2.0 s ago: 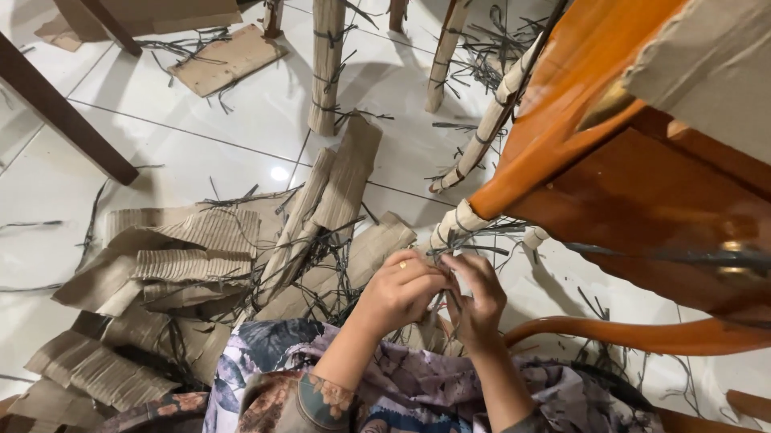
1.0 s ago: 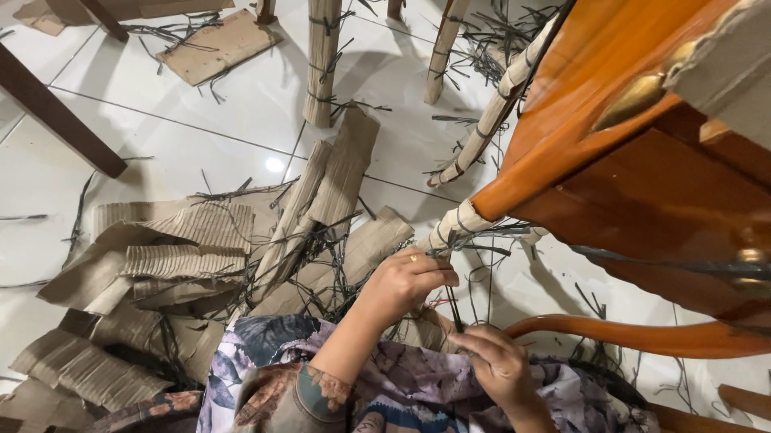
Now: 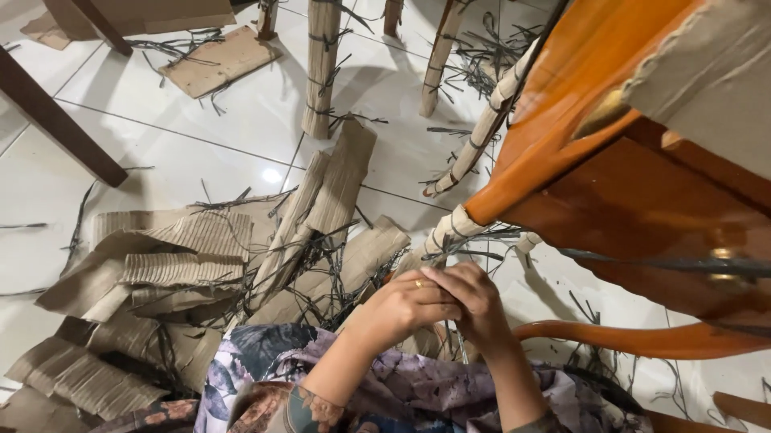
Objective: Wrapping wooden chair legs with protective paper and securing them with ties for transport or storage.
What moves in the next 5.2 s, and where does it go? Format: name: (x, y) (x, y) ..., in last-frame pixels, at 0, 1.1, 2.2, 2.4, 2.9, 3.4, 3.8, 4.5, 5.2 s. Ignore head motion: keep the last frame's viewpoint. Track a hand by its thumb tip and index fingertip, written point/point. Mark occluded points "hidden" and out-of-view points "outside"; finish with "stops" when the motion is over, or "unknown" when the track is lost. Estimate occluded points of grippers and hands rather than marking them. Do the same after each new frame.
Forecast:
dark plastic raffia tie: (447, 318) (450, 296) (449, 286) (447, 293) (444, 287) (445, 289) (451, 284) (426, 253) (438, 252)
left hand: (455, 310)/(457, 312) (439, 279)/(455, 273) (437, 281)/(441, 284) (439, 284)/(446, 286) (434, 291)/(439, 295) (443, 297)/(448, 297) (430, 283)/(438, 292) (382, 242)/(389, 262) (400, 242)/(415, 262)
right hand: (442, 291)/(429, 271) (449, 315)/(445, 309) (451, 294)/(456, 290) (448, 273)/(445, 269) (452, 278)/(442, 272) (456, 277)/(451, 276) (498, 281)/(482, 285) (459, 256)/(459, 263) (456, 258)/(455, 269)

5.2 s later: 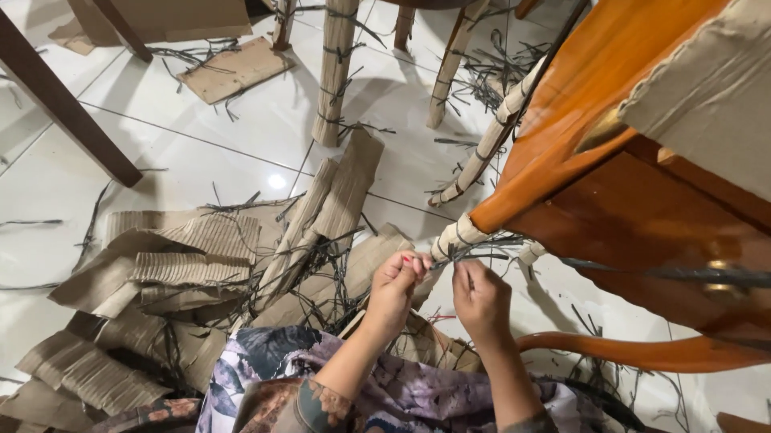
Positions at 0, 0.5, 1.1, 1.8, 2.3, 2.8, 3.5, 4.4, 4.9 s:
dark plastic raffia tie: (443, 260) (448, 264) (449, 274) (440, 271) (445, 273) (439, 270) (440, 271) (438, 270) (442, 254)
left hand: (407, 249)/(420, 269) (431, 262)/(443, 275) (442, 280)/(434, 271) (441, 279)/(444, 275) (442, 281)/(444, 275) (444, 276)/(445, 268) (423, 282)/(438, 278) (440, 276)/(437, 272) (394, 256)/(394, 253)
right hand: (461, 267)/(460, 277) (468, 273)/(467, 295) (456, 308)/(458, 314) (452, 283)/(437, 287) (462, 278)/(460, 272) (448, 280)/(453, 272) (444, 283)/(452, 273) (445, 280)/(461, 274) (451, 291)/(467, 271)

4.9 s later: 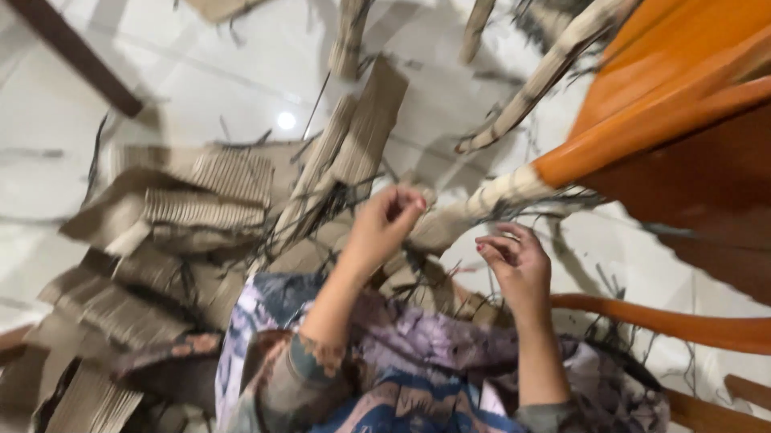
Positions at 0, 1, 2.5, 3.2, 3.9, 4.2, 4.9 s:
dark plastic raffia tie: hidden (351, 213) (454, 279) (522, 247) (466, 223) (469, 221) (449, 221)
left hand: (423, 206)/(422, 204) (342, 207)/(339, 197) (423, 258)/(421, 258) (443, 232)/(431, 206) (452, 227)/(448, 212) (444, 207)/(439, 185) (440, 229)/(437, 227)
right hand: (479, 246)/(499, 226) (355, 256)/(357, 250) (509, 294)/(512, 307) (524, 272)/(522, 268) (467, 221)/(465, 216) (466, 222)/(465, 226) (469, 229)/(465, 222)

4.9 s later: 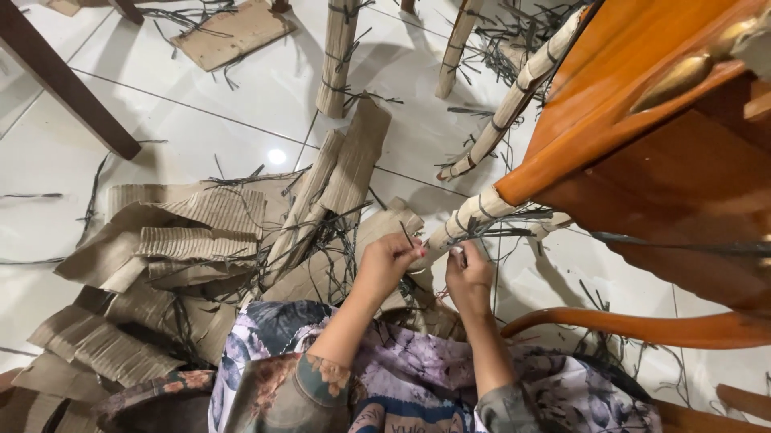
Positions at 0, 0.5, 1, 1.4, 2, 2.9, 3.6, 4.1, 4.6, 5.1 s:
dark plastic raffia tie: (434, 248) (449, 260) (446, 267) (450, 259) (453, 268) (443, 265) (442, 270) (432, 266) (438, 250) (451, 252)
left hand: (426, 255)/(423, 253) (440, 273)/(431, 278) (441, 265)/(448, 262) (436, 267)/(436, 271) (441, 274)/(441, 272) (433, 280)/(439, 278) (432, 264)/(433, 263) (413, 234)/(420, 246) (424, 249)/(423, 255) (441, 256)/(441, 252)
right hand: (453, 255)/(449, 248) (439, 266)/(443, 268) (442, 279)/(439, 285) (450, 269)/(455, 256) (467, 276)/(462, 279) (450, 261)/(446, 256) (458, 279)/(464, 267) (455, 286)/(436, 290) (467, 257)/(454, 258) (462, 256)/(466, 245)

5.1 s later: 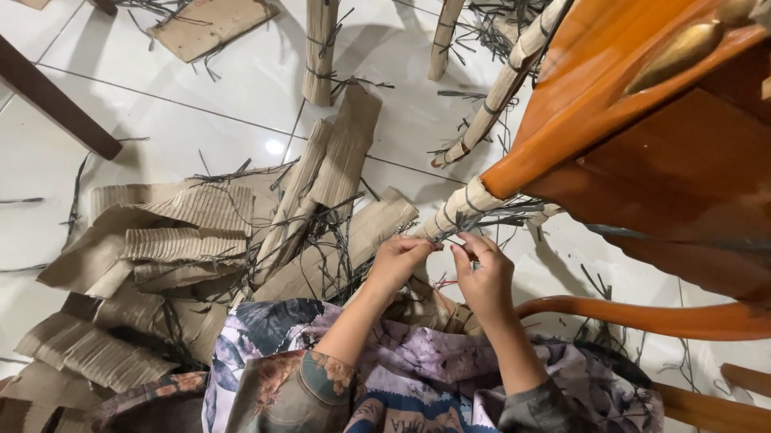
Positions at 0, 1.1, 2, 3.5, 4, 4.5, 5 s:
dark plastic raffia tie: (443, 242) (437, 252) (438, 243) (433, 230) hidden hidden hidden
left hand: (433, 246)/(434, 242) (450, 250)/(441, 246) (442, 249)/(442, 243) (418, 247)/(408, 239) (425, 362)/(420, 354) (421, 389)/(401, 376) (403, 363)/(391, 358)
right hand: (455, 246)/(459, 234) (438, 278)/(437, 275) (442, 243)/(449, 240) (465, 253)/(485, 236) (435, 364)/(438, 368) (427, 391)/(431, 387) (402, 370)/(408, 374)

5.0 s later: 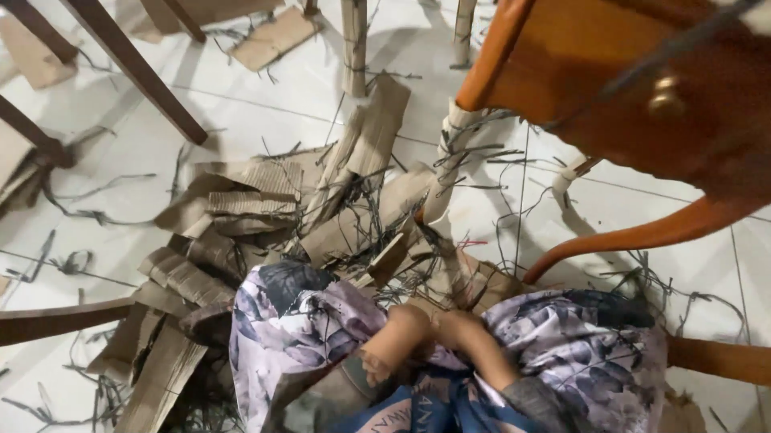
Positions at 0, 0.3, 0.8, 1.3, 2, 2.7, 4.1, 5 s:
dark plastic raffia tie: hidden hidden (394, 246) (422, 238) (437, 246) (409, 246) (442, 238) (493, 209)
left hand: (431, 324)/(421, 322) (432, 330)/(422, 323) (427, 309)/(416, 311) (432, 294)/(420, 304) (430, 219)/(433, 219) (417, 297)/(399, 260) (421, 218)/(434, 227) (432, 204)/(439, 176)
right hand: (427, 324)/(434, 333) (427, 290)/(422, 288) (393, 253)/(390, 239) (423, 242)/(419, 241) (442, 270)/(446, 270) (418, 240)/(415, 240) (438, 244)/(438, 232) (499, 210)/(498, 208)

